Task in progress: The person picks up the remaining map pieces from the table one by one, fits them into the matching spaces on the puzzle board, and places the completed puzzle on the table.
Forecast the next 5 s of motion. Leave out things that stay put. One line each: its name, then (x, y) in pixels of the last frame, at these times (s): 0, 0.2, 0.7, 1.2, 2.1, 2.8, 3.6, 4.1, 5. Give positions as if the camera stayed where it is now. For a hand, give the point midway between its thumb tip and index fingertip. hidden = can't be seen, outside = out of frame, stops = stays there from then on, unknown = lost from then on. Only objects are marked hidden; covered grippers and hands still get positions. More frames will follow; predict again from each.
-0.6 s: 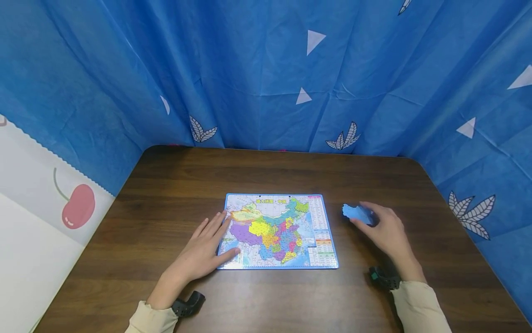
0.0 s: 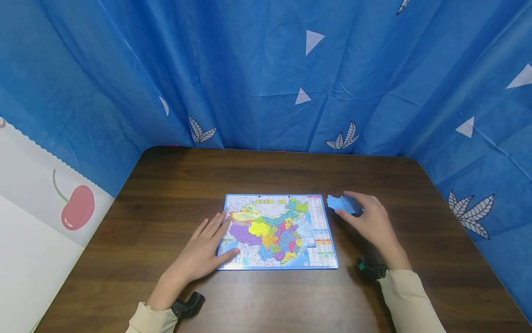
large blue map piece: (342, 204) (337, 202) (322, 198) (305, 193) (280, 198) (266, 203) (255, 209) (247, 214) (244, 217)
right hand: (342, 203) (338, 201) (323, 197) (306, 193) (279, 198) (263, 204) (250, 210) (243, 216) (241, 218)

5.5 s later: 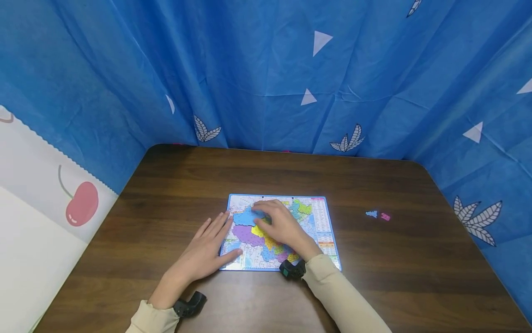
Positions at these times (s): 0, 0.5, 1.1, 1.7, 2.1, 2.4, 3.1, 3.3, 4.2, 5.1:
right hand: (251, 216) (250, 220) (250, 221) (258, 220) (268, 217) (277, 215) (299, 210) (307, 208) (344, 208) (366, 211)

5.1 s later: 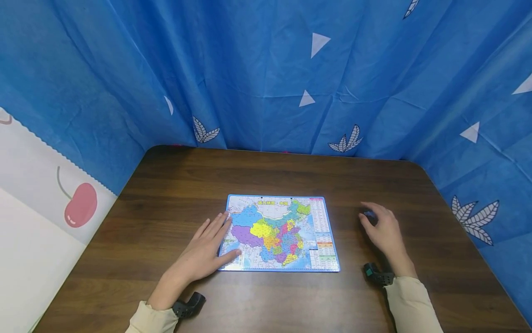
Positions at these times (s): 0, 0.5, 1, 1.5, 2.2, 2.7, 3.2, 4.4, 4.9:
small blue map piece: (369, 214) (367, 213) (366, 212) (364, 211) (363, 210) (359, 211) (356, 211) (343, 208) (332, 206)
right hand: (365, 211) (367, 213) (370, 213) (370, 213) (368, 213) (363, 213) (360, 212) (346, 210) (333, 209)

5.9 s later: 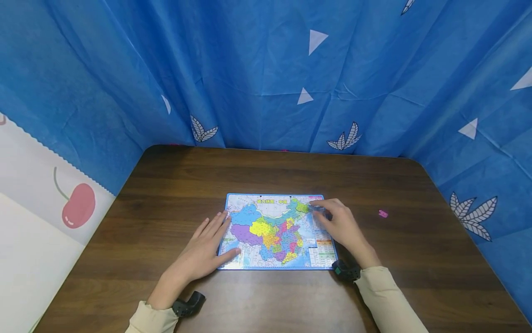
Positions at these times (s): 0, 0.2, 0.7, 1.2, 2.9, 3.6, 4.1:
small blue map piece: (313, 207) (310, 208) (304, 213) (302, 214) stops
right hand: (313, 211) (310, 212) (303, 217) (301, 217) (300, 215) (300, 217) (299, 219)

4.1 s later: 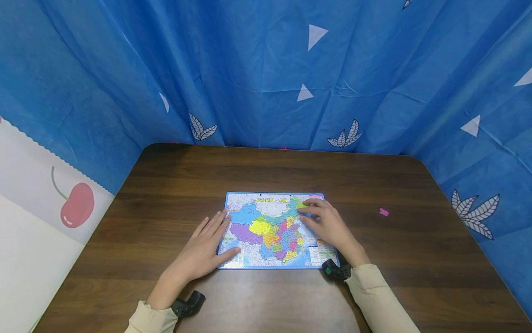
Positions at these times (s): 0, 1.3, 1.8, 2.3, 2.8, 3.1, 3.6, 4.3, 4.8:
right hand: (299, 218) (296, 212) (296, 215) (302, 215) (324, 210) (331, 215) (326, 219) (327, 222) (330, 218)

